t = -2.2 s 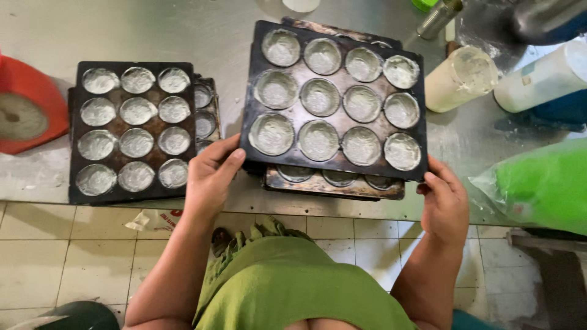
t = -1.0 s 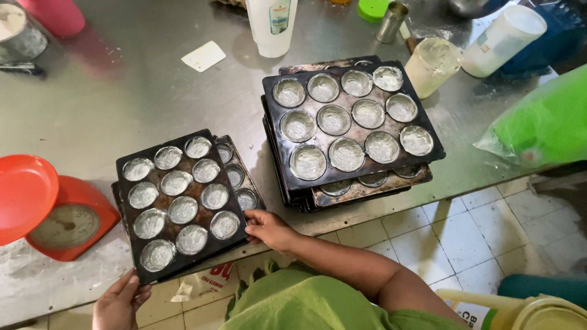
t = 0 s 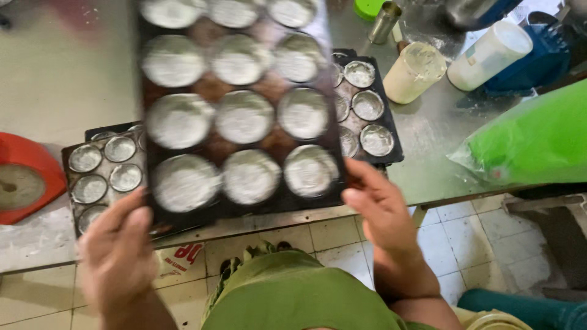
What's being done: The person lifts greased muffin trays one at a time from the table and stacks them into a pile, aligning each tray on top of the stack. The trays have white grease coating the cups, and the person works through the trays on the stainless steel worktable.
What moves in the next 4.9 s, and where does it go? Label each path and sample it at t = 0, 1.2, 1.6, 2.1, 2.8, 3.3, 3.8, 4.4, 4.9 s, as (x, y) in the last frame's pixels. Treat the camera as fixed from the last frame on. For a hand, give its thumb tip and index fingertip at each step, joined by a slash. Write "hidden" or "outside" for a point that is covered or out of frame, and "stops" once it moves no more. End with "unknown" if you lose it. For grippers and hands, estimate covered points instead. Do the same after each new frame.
black and rust-brown muffin tray: (240, 92) (325, 99) (333, 175) stops
worn silvery muffin tray: (115, 181) (115, 181) (115, 181) (146, 171) (151, 172) (120, 185) (113, 169) (312, 92) (309, 94)
left hand: (139, 214)/(142, 194) (267, 177)/(266, 162) (205, 193)/(203, 174) (91, 232)/(88, 223) (88, 227)/(90, 217) (45, 256)/(51, 242) outside (208, 155)/(209, 136) (220, 152)/(221, 133)
right hand: (349, 196)/(343, 163) (407, 165)/(399, 142) (371, 234)/(357, 198) (231, 203)/(234, 186) (234, 189)/(228, 181) (214, 204)/(209, 192) (273, 221)/(263, 196) (423, 149)/(412, 126) (415, 142)/(404, 122)

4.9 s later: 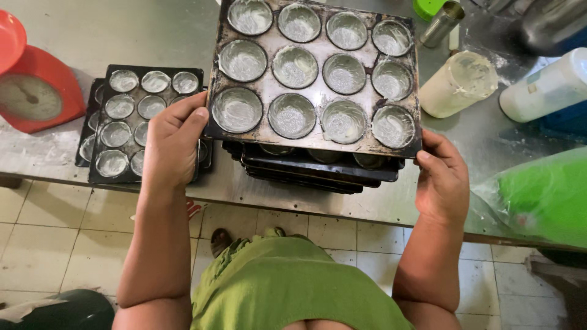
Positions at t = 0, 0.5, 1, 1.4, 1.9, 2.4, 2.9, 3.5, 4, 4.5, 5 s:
worn silvery muffin tray: (317, 73) (322, 81) (327, 84) stops
black-edged grey muffin tray: (145, 121) (145, 121) (145, 121) (145, 121) (145, 121) (103, 114) (111, 114) outside (309, 44) (339, 70) (324, 165)
left hand: (205, 110)/(213, 92) (211, 116)/(220, 99) (218, 116)/(228, 101) (142, 105)/(150, 90) (67, 174)/(65, 170) (83, 185)/(91, 178) (77, 177)/(86, 166) outside (202, 141)/(214, 115) (250, 152)/(259, 128) (179, 151)/(184, 131)
right hand: (423, 156)/(418, 131) (426, 164)/(421, 141) (430, 168)/(425, 145) (488, 206)/(496, 181) (202, 187)/(209, 167) (195, 182)/(200, 168) (201, 176)/(199, 167) (192, 197)/(190, 167) (420, 179)/(410, 152) (430, 173)/(420, 151) (454, 201)/(460, 166)

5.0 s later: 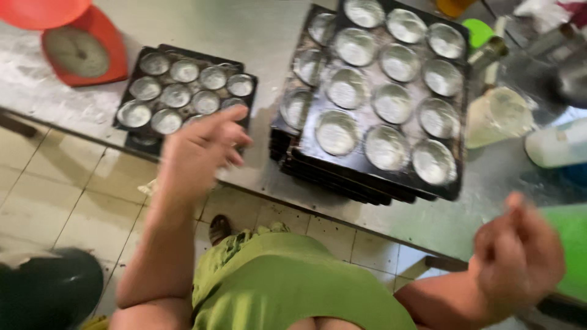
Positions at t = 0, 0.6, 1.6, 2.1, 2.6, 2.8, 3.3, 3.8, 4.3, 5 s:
dark mottled muffin tray: (190, 99) (187, 99) (101, 51) (340, 38) (393, 82) (394, 85) (393, 88) stops
black and brown greased muffin tray: (144, 144) (144, 144) (144, 144) (144, 144) (144, 144) (144, 144) (144, 144) (144, 144) (183, 102) (175, 102)
left hand: (233, 134)/(238, 115) (103, 113)/(100, 104) outside (150, 67)/(166, 48) (258, 98)/(270, 82) (265, 103)/(276, 87) (272, 106)/(279, 91) (143, 100)/(142, 89) (122, 124)/(122, 118) (101, 127)/(114, 123)
right hand: (492, 230)/(504, 198) (244, 156)/(247, 147) (222, 159)/(225, 127) (475, 199)/(475, 157) (495, 198)/(490, 166) (495, 195)/(489, 164) (494, 194)/(487, 168) (340, 259)/(321, 233) (228, 155)/(228, 149) (217, 158)/(215, 145)

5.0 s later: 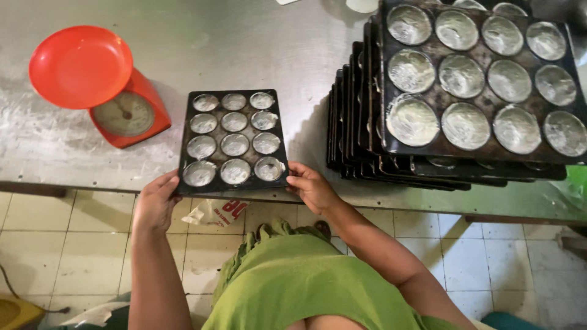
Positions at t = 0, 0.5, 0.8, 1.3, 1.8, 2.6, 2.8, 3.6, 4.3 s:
dark mottled muffin tray: (485, 80) (485, 80) (485, 80) (485, 80) (485, 80) (485, 80) (485, 80) (379, 88) (377, 65)
black and brown greased muffin tray: (235, 135) (225, 101) (341, 43) (509, 51) (488, 57) (456, 51) (456, 51) (478, 49) (469, 57)
stack of dark muffin trays: (422, 151) (422, 151) (422, 151) (422, 151) (422, 151) (422, 151) (422, 151) (437, 170) (430, 151)
left hand: (176, 177)/(184, 169) (124, 197)/(128, 176) (205, 173)/(209, 146) (409, 142)/(414, 117) (432, 142)/(434, 118) (341, 162)/(336, 131) (309, 149)/(310, 139) (332, 146)/(343, 148) (325, 138)/(335, 144)
right hand: (289, 179)/(282, 166) (323, 197)/(316, 162) (477, 206)/(477, 150) outside outside/(583, 130) outside (472, 150)/(455, 146) (463, 140)/(445, 137) (461, 140)/(441, 134)

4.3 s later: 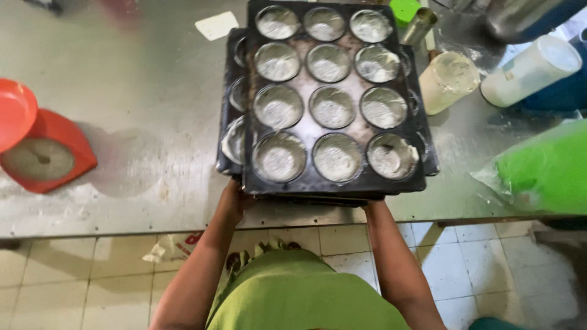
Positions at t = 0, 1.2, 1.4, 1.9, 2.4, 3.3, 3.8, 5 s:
dark mottled muffin tray: (234, 101) outside outside outside outside outside stops
black and brown greased muffin tray: (329, 85) (201, 12) outside outside outside outside stops
stack of dark muffin trays: (316, 170) (216, 159) (178, 157) (144, 136) (162, 134) (184, 145) stops
left hand: (239, 165)/(253, 170) (149, 173)/(165, 181) (127, 176)/(140, 174) (96, 167)/(106, 170) (104, 169)/(115, 167) (99, 170)/(120, 160) (86, 267)/(99, 267) outside
right hand: (369, 155)/(353, 151) (318, 143)/(303, 138) (309, 139)/(294, 129) (283, 126)/(272, 119) (283, 130)/(270, 135) (358, 201)/(356, 218) (316, 208)/(317, 217) (273, 150)/(314, 102)

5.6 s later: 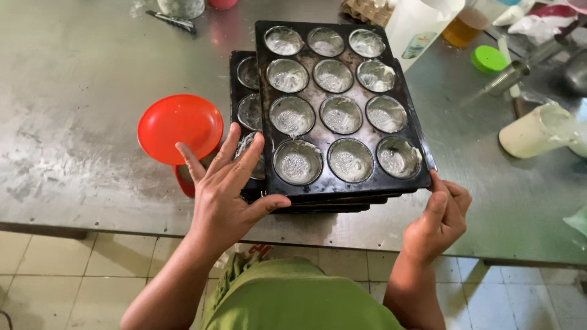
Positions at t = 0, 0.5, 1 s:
left hand: (289, 202)/(257, 137) (242, 178)/(209, 132) (248, 175)/(233, 145)
right hand: (439, 191)/(433, 173) (462, 177)/(461, 148) (467, 176)/(435, 144)

